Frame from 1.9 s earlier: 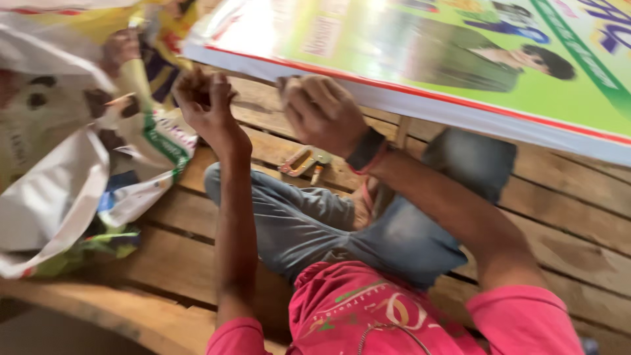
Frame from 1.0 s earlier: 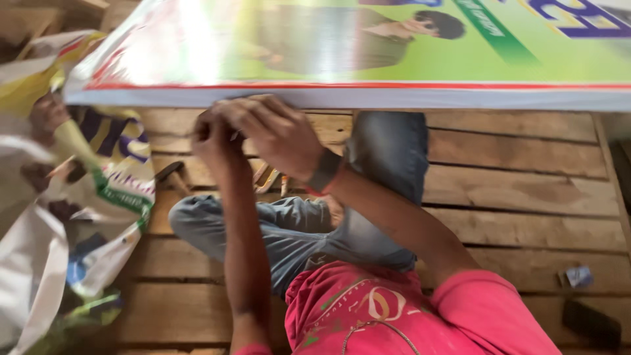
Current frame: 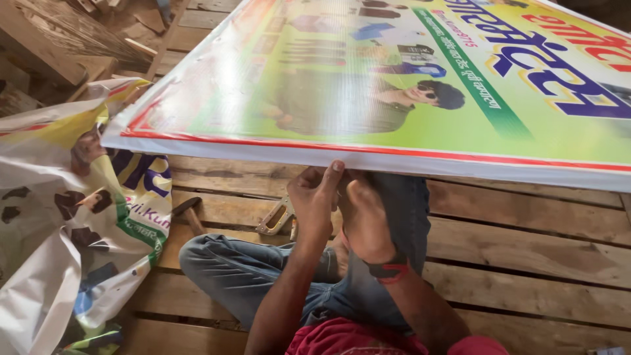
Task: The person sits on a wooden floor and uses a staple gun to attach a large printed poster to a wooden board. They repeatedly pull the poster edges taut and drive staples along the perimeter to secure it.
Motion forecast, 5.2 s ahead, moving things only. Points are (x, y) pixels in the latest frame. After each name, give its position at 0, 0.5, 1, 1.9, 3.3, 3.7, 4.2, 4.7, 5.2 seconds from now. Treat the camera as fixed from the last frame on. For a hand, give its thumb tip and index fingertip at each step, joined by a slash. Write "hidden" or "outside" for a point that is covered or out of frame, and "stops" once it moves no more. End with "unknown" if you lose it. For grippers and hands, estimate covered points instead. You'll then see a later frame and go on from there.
large board covered with green printed poster: (414, 64) (421, 71) (416, 72) (403, 88) (409, 84) (408, 83) (409, 82) (410, 85) (410, 77)
metal staple gun with orange handle: (277, 218) (277, 218) (277, 218) (277, 218) (300, 224) (287, 216) (320, 194) (317, 191) (314, 191)
left hand: (336, 164)/(338, 180) (331, 162)/(330, 177) (332, 162)/(330, 173) (332, 163)/(332, 172) (303, 243)/(302, 212) (308, 246)/(301, 222) (326, 237)/(313, 192) (330, 220)/(316, 207) (327, 195)/(316, 198)
right hand: (351, 186)/(335, 160) (347, 172)/(329, 172) (355, 163)/(348, 155) (346, 163)/(344, 161) (340, 160)/(338, 157) (339, 162)/(339, 156) (338, 163)/(333, 168) (336, 163)/(332, 159) (334, 163)/(330, 161)

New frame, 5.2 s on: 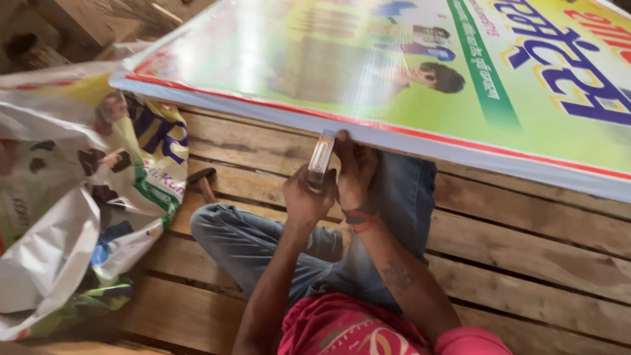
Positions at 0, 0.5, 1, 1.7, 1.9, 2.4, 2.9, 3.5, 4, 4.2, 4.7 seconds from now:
large board covered with green printed poster: (429, 51) (429, 60) (408, 61) (396, 62) (399, 66) (400, 69) (403, 65) (397, 45) (428, 67) (431, 67) (437, 66)
metal staple gun with orange handle: (319, 163) (303, 200) (293, 200) (308, 161) (315, 157) (314, 155) (316, 170) (270, 198) (295, 210) (298, 216) (283, 202)
left hand: (333, 169)/(322, 171) (310, 223)/(312, 211) (307, 227)/(309, 207) (316, 199)/(316, 173) (316, 196)/(315, 172) (326, 172)/(317, 170) (325, 189)/(316, 185) (287, 208)/(287, 204) (301, 227)/(290, 213) (308, 230)/(297, 218) (286, 226)/(278, 205)
right hand: (342, 136)/(338, 134) (335, 130)/(332, 126) (332, 124)/(327, 122) (342, 130)/(337, 125) (340, 128)/(334, 134) (340, 129)/(332, 139) (347, 130)/(346, 129) (473, 135)/(470, 128) (551, 179)/(549, 161) (544, 183)/(539, 164) (535, 186)/(527, 171)

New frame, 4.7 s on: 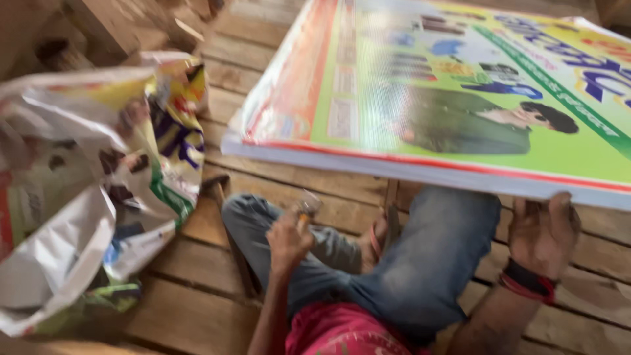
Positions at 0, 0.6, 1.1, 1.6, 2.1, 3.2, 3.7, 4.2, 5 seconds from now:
metal staple gun with orange handle: (306, 208) (309, 238) (313, 235) (310, 240) stops
left hand: (305, 233)/(297, 211) (323, 251)/(315, 232) (320, 246)/(309, 228) (282, 202)/(275, 194) (261, 158)/(253, 141) (247, 158)/(248, 151) (259, 154)/(259, 145) (252, 156)/(256, 148) (251, 160)/(251, 152)
right hand: (566, 197)/(555, 183) (431, 241)/(417, 219) (386, 223)/(379, 210) (378, 222)/(370, 210) (398, 223)/(400, 212) (344, 184)/(341, 167) (322, 166)/(312, 156) (301, 163)/(296, 156) (271, 166)/(274, 159)

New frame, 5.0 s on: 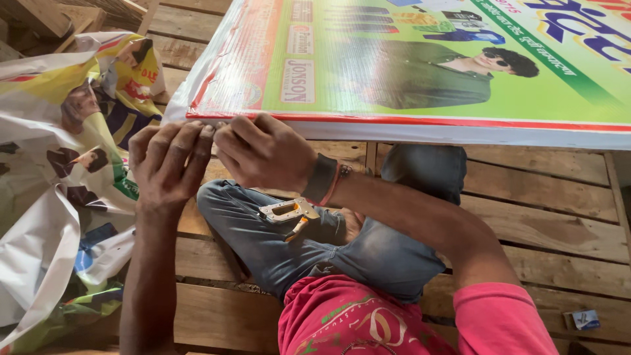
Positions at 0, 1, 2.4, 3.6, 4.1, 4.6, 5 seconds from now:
large board covered with green printed poster: (434, 35) (435, 33) (443, 52) (456, 38) (461, 12) (458, 21) (458, 20)
metal staple gun with orange handle: (290, 215) (290, 215) (295, 217) (297, 208) (298, 176) (328, 157) (326, 160)
left hand: (207, 137)/(205, 128) (361, 159)/(363, 153) (326, 214)/(314, 203) (307, 207)/(309, 199) (301, 218)/(303, 190) (327, 200)/(318, 154) (341, 203)/(322, 167)
right hand: (229, 141)/(231, 133) (421, 145)/(374, 133) (363, 137)/(359, 127) (335, 161)/(337, 151) (354, 123)/(346, 117) (351, 122)/(342, 127) (351, 119)/(343, 127)

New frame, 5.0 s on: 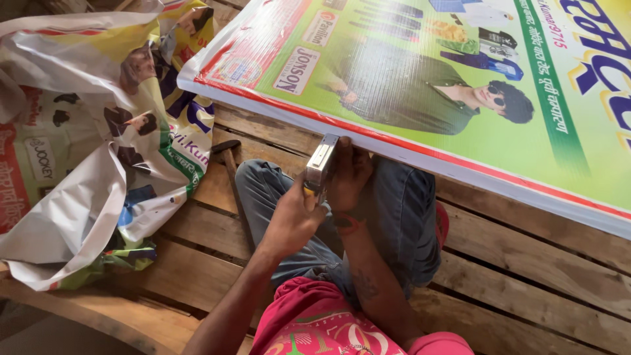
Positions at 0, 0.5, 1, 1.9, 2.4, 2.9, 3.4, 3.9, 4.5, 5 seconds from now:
large board covered with green printed poster: (468, 59) (470, 61) (471, 64) (494, 62) (498, 61) (497, 62) (494, 66) (493, 66) (492, 61) (466, 36)
metal staple gun with orange handle: (319, 169) (318, 164) (318, 164) (286, 198) (273, 204) (276, 194) (306, 176) (308, 175) (305, 184) (256, 209)
left hand: (322, 210)/(313, 175) (311, 205)/(307, 161) (326, 175)/(315, 172) (291, 223)/(295, 206) (285, 226)/(286, 209) (287, 224)/(283, 194) (305, 212)/(300, 167) (312, 199)/(303, 182) (309, 201)/(300, 190) (271, 223)/(270, 214)
right hand: (344, 140)/(338, 145) (343, 140)/(335, 144) (343, 143)/(337, 137) (347, 141)/(350, 125) (329, 142)/(329, 130) (339, 140)/(338, 134) (335, 146)/(327, 158) (334, 147)/(328, 163) (341, 146)/(334, 144) (280, 116)/(287, 108)

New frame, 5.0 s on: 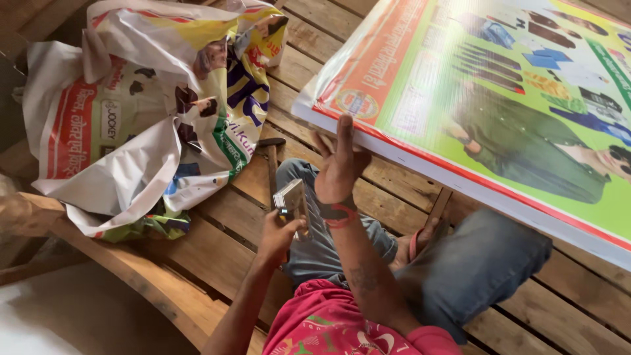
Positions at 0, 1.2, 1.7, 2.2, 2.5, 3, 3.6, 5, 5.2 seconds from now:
large board covered with green printed poster: (537, 84) (532, 89) (517, 83) (523, 85) (522, 79) (534, 85) (549, 100) (504, 115) (509, 110)
metal staple gun with orange handle: (291, 205) (309, 156) (316, 158) (318, 157) (318, 156) (312, 156) (253, 195) (251, 218) (251, 220)
left hand: (301, 222)/(301, 213) (301, 192)/(297, 157) (312, 189)/(305, 162) (310, 193)/(306, 156) (317, 185)/(308, 160) (322, 160)/(316, 158) (262, 207)/(253, 202) (271, 229)/(245, 213) (267, 233)/(241, 217)
right hand: (345, 123)/(350, 117) (338, 138)/(342, 133) (344, 135)/(343, 140) (345, 139)/(345, 136) (346, 136)/(345, 141) (340, 137)/(338, 139) (355, 145)/(363, 134) (318, 106)/(316, 98) (316, 126)/(309, 122)

